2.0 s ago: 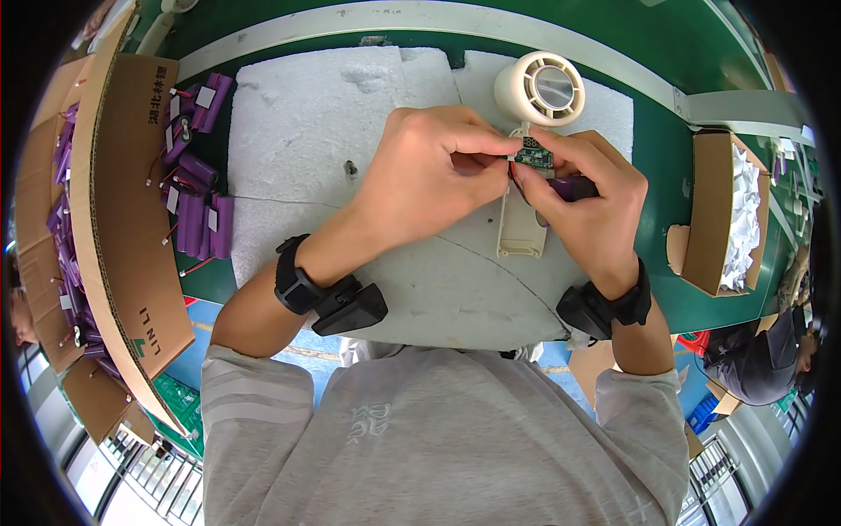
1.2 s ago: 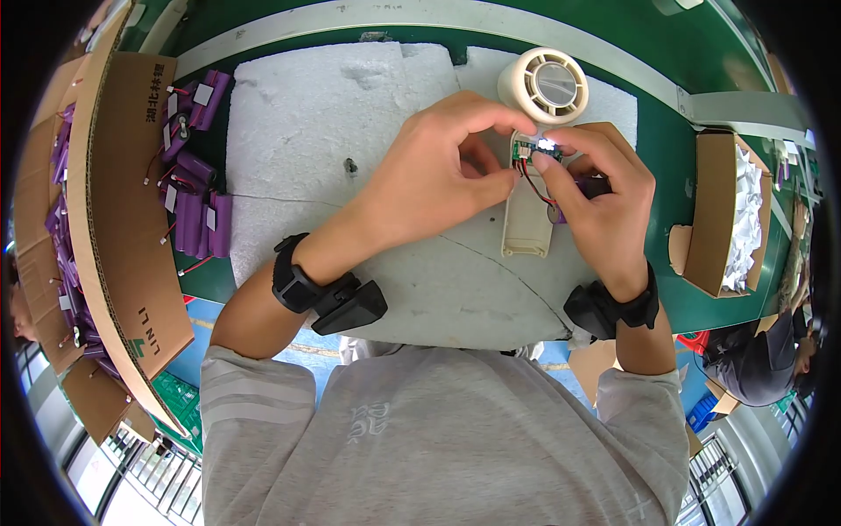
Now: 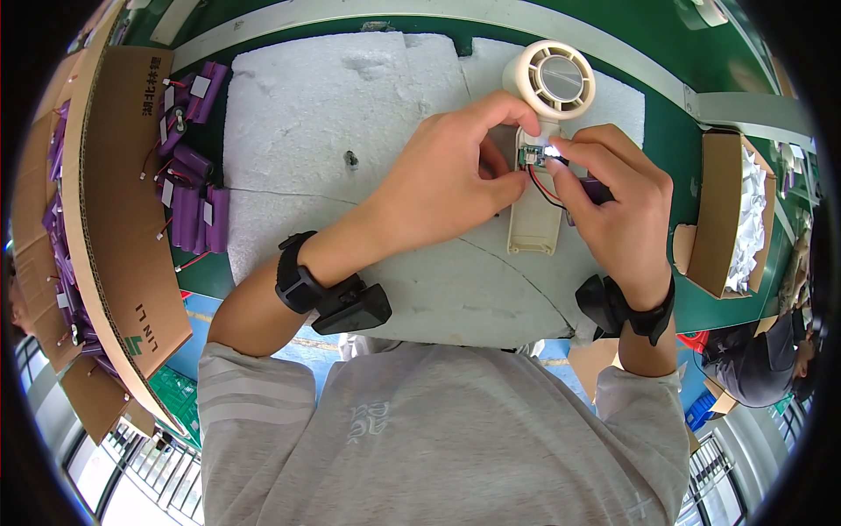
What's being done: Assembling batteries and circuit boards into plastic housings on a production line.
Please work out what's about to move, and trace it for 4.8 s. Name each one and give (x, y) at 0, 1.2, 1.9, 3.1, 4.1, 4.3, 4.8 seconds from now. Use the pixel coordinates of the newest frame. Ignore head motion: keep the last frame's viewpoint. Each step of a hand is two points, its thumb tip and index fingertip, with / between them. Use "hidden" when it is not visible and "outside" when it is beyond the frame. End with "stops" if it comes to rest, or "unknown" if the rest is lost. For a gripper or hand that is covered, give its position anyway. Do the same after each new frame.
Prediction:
cream handheld fan housing: (541, 134) (538, 131) (516, 107) (510, 106) (513, 97) (523, 103) (524, 105)
purple battery pack: (591, 195) (593, 202) (577, 221) (508, 195) (505, 175) (516, 182) (516, 185)
small green circuit board: (540, 155) (544, 161) (516, 127) (521, 131) (510, 129) stops
left hand: (516, 183)/(533, 136) (520, 161)/(554, 146) (494, 146)/(525, 119) (502, 139)/(527, 117) (498, 178)/(526, 121) (495, 180)/(525, 122) (490, 177)/(522, 123)
right hand: (559, 165)/(558, 146) (563, 196)/(567, 161) (599, 280)/(541, 150) (515, 234)/(519, 166) (510, 217)/(531, 160) (503, 218)/(522, 155) (506, 228)/(508, 155)

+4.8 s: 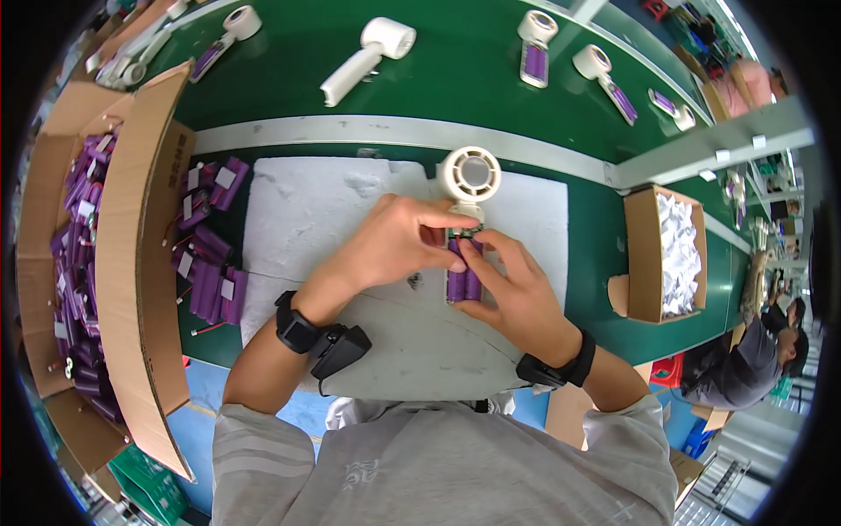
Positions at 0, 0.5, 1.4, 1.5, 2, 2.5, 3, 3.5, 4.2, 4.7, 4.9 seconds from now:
cream handheld fan housing: (467, 214) (487, 51) stops
purple battery pack: (464, 270) (492, 74) stops
cream handheld fan housing: (369, 57) (369, 57) (458, 272) (465, 293) (461, 266) (450, 221) (461, 226) stops
purple battery pack: (233, 296) (233, 296) (233, 296) (233, 296) (249, 299) (425, 205) (495, 268) (481, 277) (514, 264) stops
small green circuit board: hidden hidden hidden hidden hidden (443, 232) (450, 247) (446, 255) (442, 244) (444, 236) (447, 233)
left hand: (448, 269)/(469, 224) (423, 170)/(409, 132) (452, 244)/(454, 212) (463, 239)/(465, 207) (444, 242)/(443, 214) (447, 252)/(448, 231) (437, 255)/(449, 243) (429, 258)/(449, 249) (450, 264)/(455, 251) (449, 262)/(464, 238) (446, 259)/(464, 232)
right hand: (463, 307)/(459, 251) (443, 99)/(420, 53) (300, 301)/(271, 286) (266, 296)/(240, 287) (270, 285)/(243, 276) (442, 234)/(425, 133) (467, 262)/(476, 251) (468, 267)/(466, 257) (488, 252)/(493, 243) (474, 260)/(469, 245) (474, 262)/(470, 249)

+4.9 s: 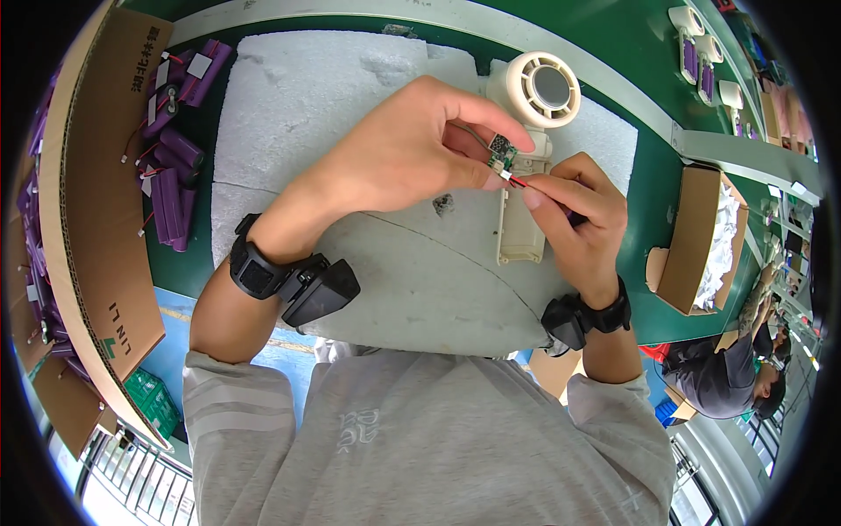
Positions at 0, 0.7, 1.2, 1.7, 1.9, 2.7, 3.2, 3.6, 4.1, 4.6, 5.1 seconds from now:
cream handheld fan housing: (531, 146) (531, 146) (531, 146) (531, 146) (531, 146) (530, 147) (531, 146) (530, 145) (516, 126) stops
purple battery pack: (576, 216) (568, 201) (563, 191) (563, 191) (562, 192) (574, 198) (572, 198) (578, 185) (578, 192) (553, 183) (553, 182)
small green circuit board: (502, 153) (519, 156) (521, 149) (532, 159) (531, 163) (522, 168) (524, 167) (523, 168) (508, 145) stops
white adhesive backing paper: hidden hidden hidden hidden hidden hidden hidden hidden (568, 203) (566, 186) (568, 183)
left hand: (495, 186)/(524, 156) (500, 176)/(531, 141) (500, 169)/(520, 134) (492, 169)/(517, 149) (493, 170)/(517, 152) (503, 191)/(519, 150) (506, 179)/(527, 148) (492, 167)/(536, 159) (482, 157)/(526, 140) stops
right hand: (526, 195)/(525, 178) (516, 191)/(527, 179) (517, 175)/(542, 139) (518, 174)/(537, 140) (518, 177)/(536, 144) (533, 179)/(537, 158) (535, 176)/(539, 155) (535, 170)/(552, 154) (560, 218)/(570, 164) (563, 205)/(571, 199) (573, 203)/(575, 197)

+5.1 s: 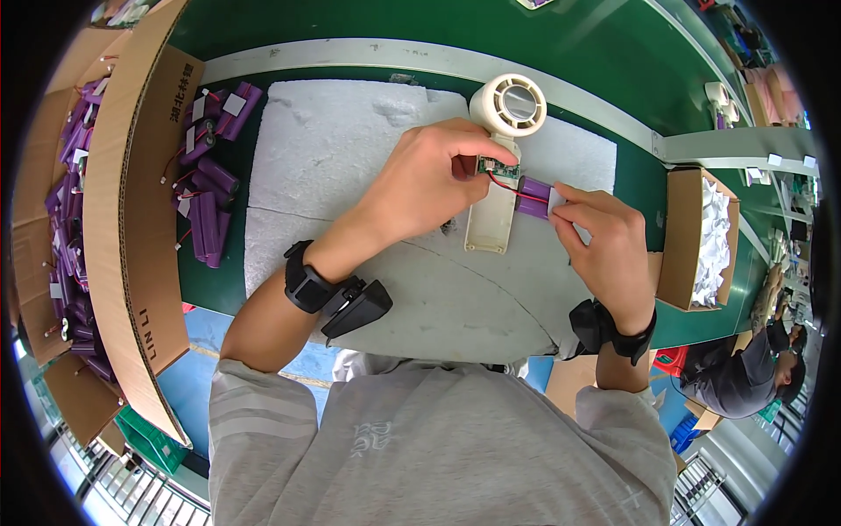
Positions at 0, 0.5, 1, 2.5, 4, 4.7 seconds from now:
cream handheld fan housing: (501, 151) (500, 150) (501, 150) (502, 156) outside hidden
purple battery pack: (540, 199) (540, 198) (547, 203) (498, 227) hidden hidden
white adhesive backing paper: (556, 200) (557, 199) (606, 193) hidden hidden hidden
left hand: (477, 180)/(510, 162) (478, 179)/(511, 161) (482, 176)/(509, 159) (485, 184)/(514, 165) (498, 170)/(511, 135) (485, 145)/(487, 138)
right hand: (562, 217)/(564, 211) (564, 218)/(566, 212) (610, 211)/(612, 192) (501, 266)/(500, 201) (526, 23)/outside outside

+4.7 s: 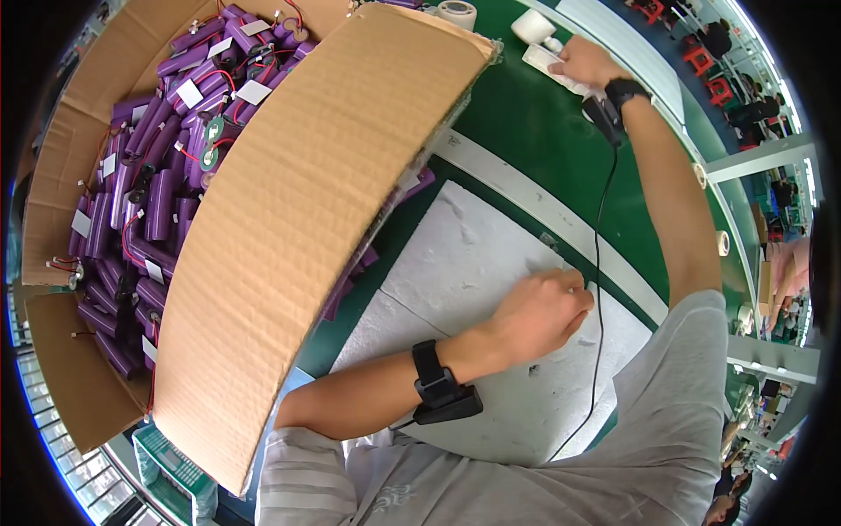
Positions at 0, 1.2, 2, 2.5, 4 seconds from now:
cream handheld fan housing: (568, 71) (668, 364) stops
cream handheld fan housing: (539, 32) (539, 32) (612, 314) (586, 345) (586, 345)
purple battery pack: (417, 183) (389, 193) (554, 325) (636, 401) (570, 397)
small green circuit board: hidden hidden (596, 288) hidden (564, 355)
left hand: (577, 314)/(581, 309) (476, 178)/(479, 145) (435, 172)/(446, 146) (599, 403)/(620, 395) (566, 378)/(571, 369)
right hand: (555, 79)/(568, 69) (621, 132)/(626, 100) (612, 334)/(610, 303) (621, 368)/(601, 352) (531, 397)/(559, 371)

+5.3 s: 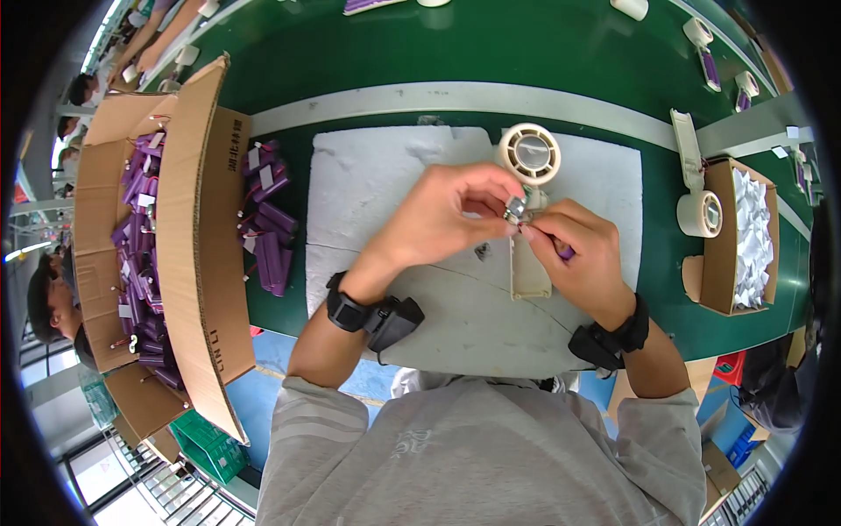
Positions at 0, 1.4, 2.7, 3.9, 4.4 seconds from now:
purple battery pack: (562, 246) (563, 230) (568, 237) (580, 240) (579, 240)
small green circuit board: (515, 209) (542, 202) (533, 216) (540, 212) (542, 212)
left hand: (507, 230)/(520, 199) (511, 218)/(527, 197) (504, 222)/(535, 198) (531, 231)/(550, 206) (528, 226)/(553, 204)
right hand: (531, 230)/(533, 224) (537, 214)/(544, 184) (543, 221)/(547, 204) (607, 250)/(607, 244) (602, 245)/(601, 236)

